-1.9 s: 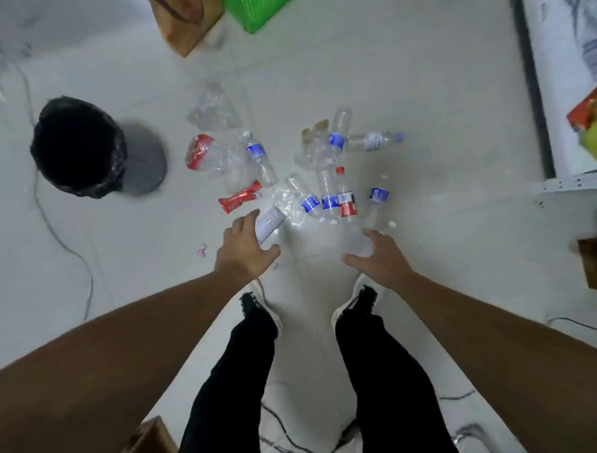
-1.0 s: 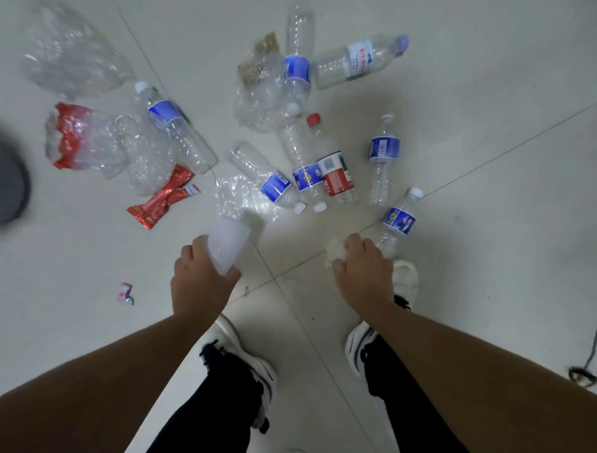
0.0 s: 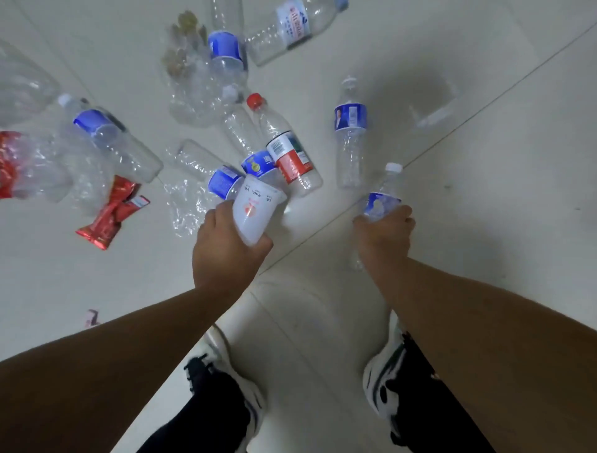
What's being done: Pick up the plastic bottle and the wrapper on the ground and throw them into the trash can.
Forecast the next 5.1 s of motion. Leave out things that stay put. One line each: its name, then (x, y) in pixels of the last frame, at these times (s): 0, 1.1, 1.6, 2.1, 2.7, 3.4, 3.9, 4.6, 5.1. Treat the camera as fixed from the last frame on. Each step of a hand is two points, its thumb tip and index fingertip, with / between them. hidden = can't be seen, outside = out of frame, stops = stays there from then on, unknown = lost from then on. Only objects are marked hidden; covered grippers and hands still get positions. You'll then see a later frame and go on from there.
white plastic cup: (255, 210) hidden hidden outside outside hidden hidden hidden hidden
blue-label water bottle: (381, 207) hidden hidden outside hidden hidden hidden hidden hidden
clear wrapper with red end: (30, 166) (30, 166) (30, 166) (30, 166) (30, 166) (30, 166) (30, 166) (32, 161) (6, 163)
blue-label water bottle: (213, 174) (213, 174) (213, 174) (213, 174) (213, 174) (213, 174) (213, 174) (218, 172) (193, 174)

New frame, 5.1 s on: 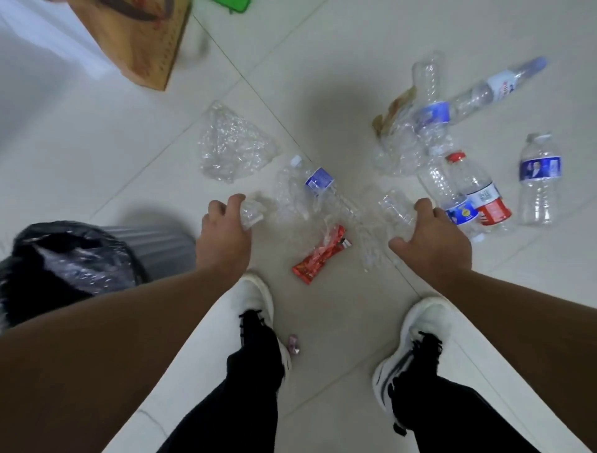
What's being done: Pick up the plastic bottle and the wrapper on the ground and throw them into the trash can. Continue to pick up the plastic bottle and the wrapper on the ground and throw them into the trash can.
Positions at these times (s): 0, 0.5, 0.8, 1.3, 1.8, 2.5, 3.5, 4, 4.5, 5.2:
clear wrapper with red end: (247, 213) (180, 277) (88, 359) (54, 297) (106, 305) stops
blue-label water bottle: (410, 219) (422, 255) (362, 309) (250, 316) (189, 299) (98, 267) stops
small pink candy wrapper: (294, 345) (294, 345) (294, 345) (294, 345) (294, 345) (294, 345) (294, 345) (294, 345) (298, 337) outside
clear plastic film: (375, 245) (375, 245) (375, 245) (375, 245) (375, 245) (375, 245) (375, 245) (375, 245) (392, 276) (584, 281)
left hand: (243, 229)/(243, 200) (141, 346)/(116, 285) outside outside outside outside outside/(227, 432) (317, 361)/(296, 346) (300, 349)/(299, 344) outside
right hand: (392, 240)/(416, 215) (423, 334)/(473, 269) outside/(345, 349) (53, 438)/(129, 339) outside/(47, 312) (148, 405)/(248, 305) outside/(480, 340) (376, 305)/(380, 255) (395, 283)/(396, 278) (577, 303)/outside

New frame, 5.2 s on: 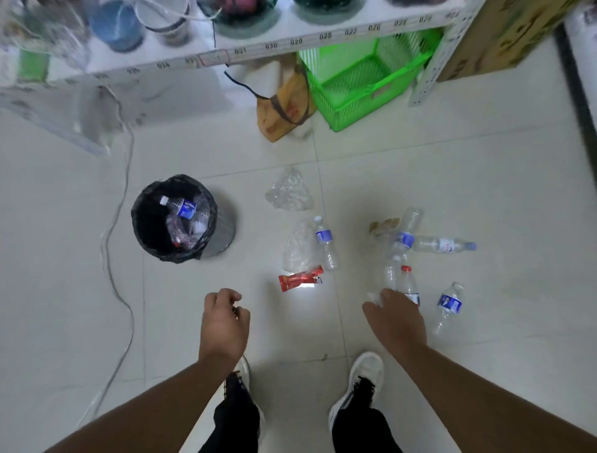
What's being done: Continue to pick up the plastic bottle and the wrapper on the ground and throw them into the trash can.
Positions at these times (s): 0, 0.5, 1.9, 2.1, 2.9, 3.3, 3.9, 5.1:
clear plastic film: (375, 299) (369, 269) hidden hidden hidden hidden hidden hidden
crumpled clear plastic bag: (289, 191) (289, 191) (280, 199) (275, 210) (261, 280) (299, 295) (288, 296) (94, 261)
clear plastic bag: (300, 247) (300, 247) (329, 238) (332, 236) (401, 343) (341, 332) (343, 312) (172, 243)
blue-label water bottle: (326, 243) (326, 243) (356, 227) (370, 226) (460, 334) (391, 314) (360, 290) (160, 204)
red snack wrapper: (301, 278) (301, 278) (301, 278) (301, 278) (301, 278) (301, 278) (302, 288) (69, 233)
left hand: (238, 310)/(240, 299) (259, 233)/(262, 226) (275, 206)/(272, 203) (269, 213)/(265, 209) (256, 270)/(253, 268) (302, 304)/(296, 289) (288, 300)/(284, 293) (76, 259)/(70, 266)
right hand: (371, 306)/(380, 314) (360, 275)/(367, 268) (337, 243)/(362, 238) (346, 245)/(371, 240) (427, 357)/(459, 355) (368, 337)/(391, 327) (345, 308)/(364, 299) (152, 238)/(184, 218)

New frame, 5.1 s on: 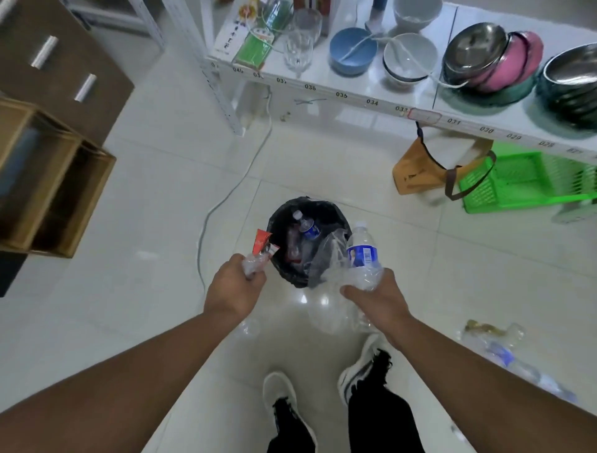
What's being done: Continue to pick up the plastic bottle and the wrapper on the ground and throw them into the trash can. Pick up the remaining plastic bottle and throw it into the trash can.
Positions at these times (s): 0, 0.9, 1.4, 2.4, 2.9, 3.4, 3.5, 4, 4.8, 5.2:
crumpled clear plastic bag: (252, 267) (290, 236) (298, 226) (306, 233) stops
clear plastic bag: (332, 285) (323, 240) (323, 240) (323, 240) hidden hidden hidden hidden hidden hidden
blue-label water bottle: (362, 258) (336, 247) (326, 243) hidden hidden hidden hidden hidden hidden hidden
red snack wrapper: (263, 244) (296, 205) (310, 219) (343, 253) hidden hidden hidden hidden hidden hidden
blue-label water bottle: (472, 402) (472, 402) (472, 402) (472, 402) (472, 402) (472, 402) (472, 402) (472, 402) outside outside
capless blue-label bottle: (520, 446) (520, 446) (520, 446) (520, 446) (520, 446) (520, 446) (520, 446) (520, 446) outside outside
left hand: (257, 271)/(251, 275) (297, 230)/(290, 231) (312, 228)/(297, 217) (396, 319)/(396, 285) outside/(539, 421) outside/(571, 439) outside/(564, 428) (517, 428)/(498, 397) (522, 452)/(485, 426) outside
right hand: (341, 288)/(366, 275) (347, 251)/(354, 253) (361, 269)/(366, 267) (467, 414)/(485, 408) outside outside outside outside outside outside

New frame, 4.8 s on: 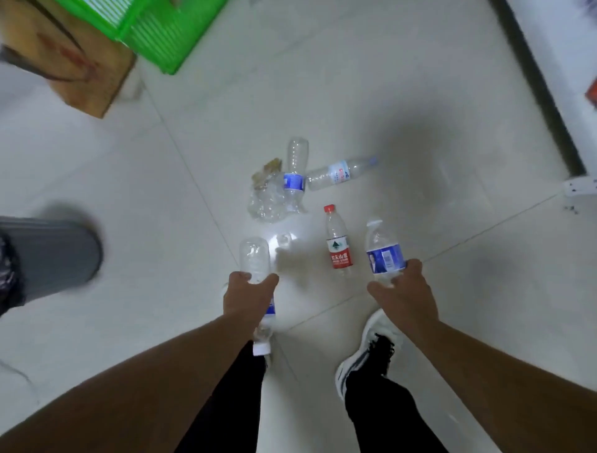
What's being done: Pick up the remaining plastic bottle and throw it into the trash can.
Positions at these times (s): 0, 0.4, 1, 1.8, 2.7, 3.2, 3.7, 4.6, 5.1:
blue-label water bottle: (258, 294) (206, 344) outside outside outside outside stops
capless blue-label bottle: (385, 260) (334, 274) (79, 333) outside outside stops
blue-label water bottle: (295, 175) (295, 175) (295, 175) (295, 175) (295, 175) (295, 175) (295, 175) (293, 179) (261, 138)
red-label bottle with red cap: (338, 241) (338, 241) (338, 241) (338, 241) (338, 241) (338, 241) (338, 241) (317, 239) (313, 263)
left hand: (273, 275)/(253, 277) (207, 321)/(190, 326) outside outside outside outside (143, 201)/(145, 176) (277, 148)/(304, 154) (227, 132)/(242, 111)
right hand: (369, 285)/(396, 273) (326, 331)/(353, 292) (33, 398)/(69, 362) outside outside (27, 248)/(104, 229) (244, 282)/(302, 280) (301, 239)/(328, 230) (292, 254)/(321, 254)

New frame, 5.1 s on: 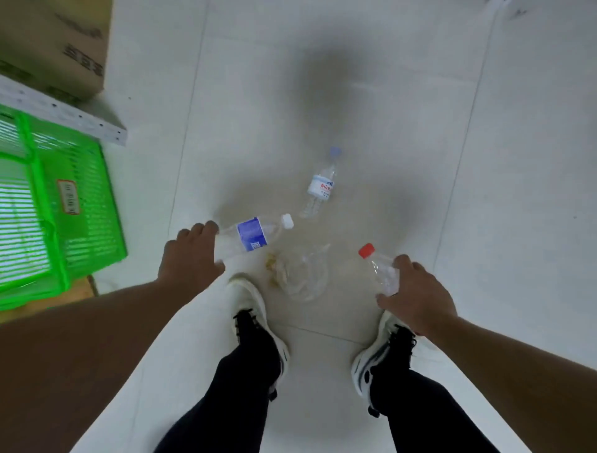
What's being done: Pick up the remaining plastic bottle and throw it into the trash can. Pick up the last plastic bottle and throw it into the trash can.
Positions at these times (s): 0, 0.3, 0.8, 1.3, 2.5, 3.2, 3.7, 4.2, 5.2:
blue-label water bottle: (246, 236) (241, 259) (319, 269) (315, 262) outside outside outside outside outside
red-label bottle with red cap: (392, 282) (434, 289) (422, 250) (389, 251) outside outside outside outside outside
clear bag with brown scraps: (298, 271) (298, 271) (298, 271) (290, 273) outside outside outside outside outside
left hand: (221, 265)/(213, 236) (247, 315)/(211, 291) (319, 305)/(294, 273) (313, 293)/(298, 275) outside outside outside outside outside
right hand: (375, 300)/(394, 272) (399, 299)/(421, 254) (388, 259)/(409, 226) (369, 265)/(378, 236) outside outside outside outside outside

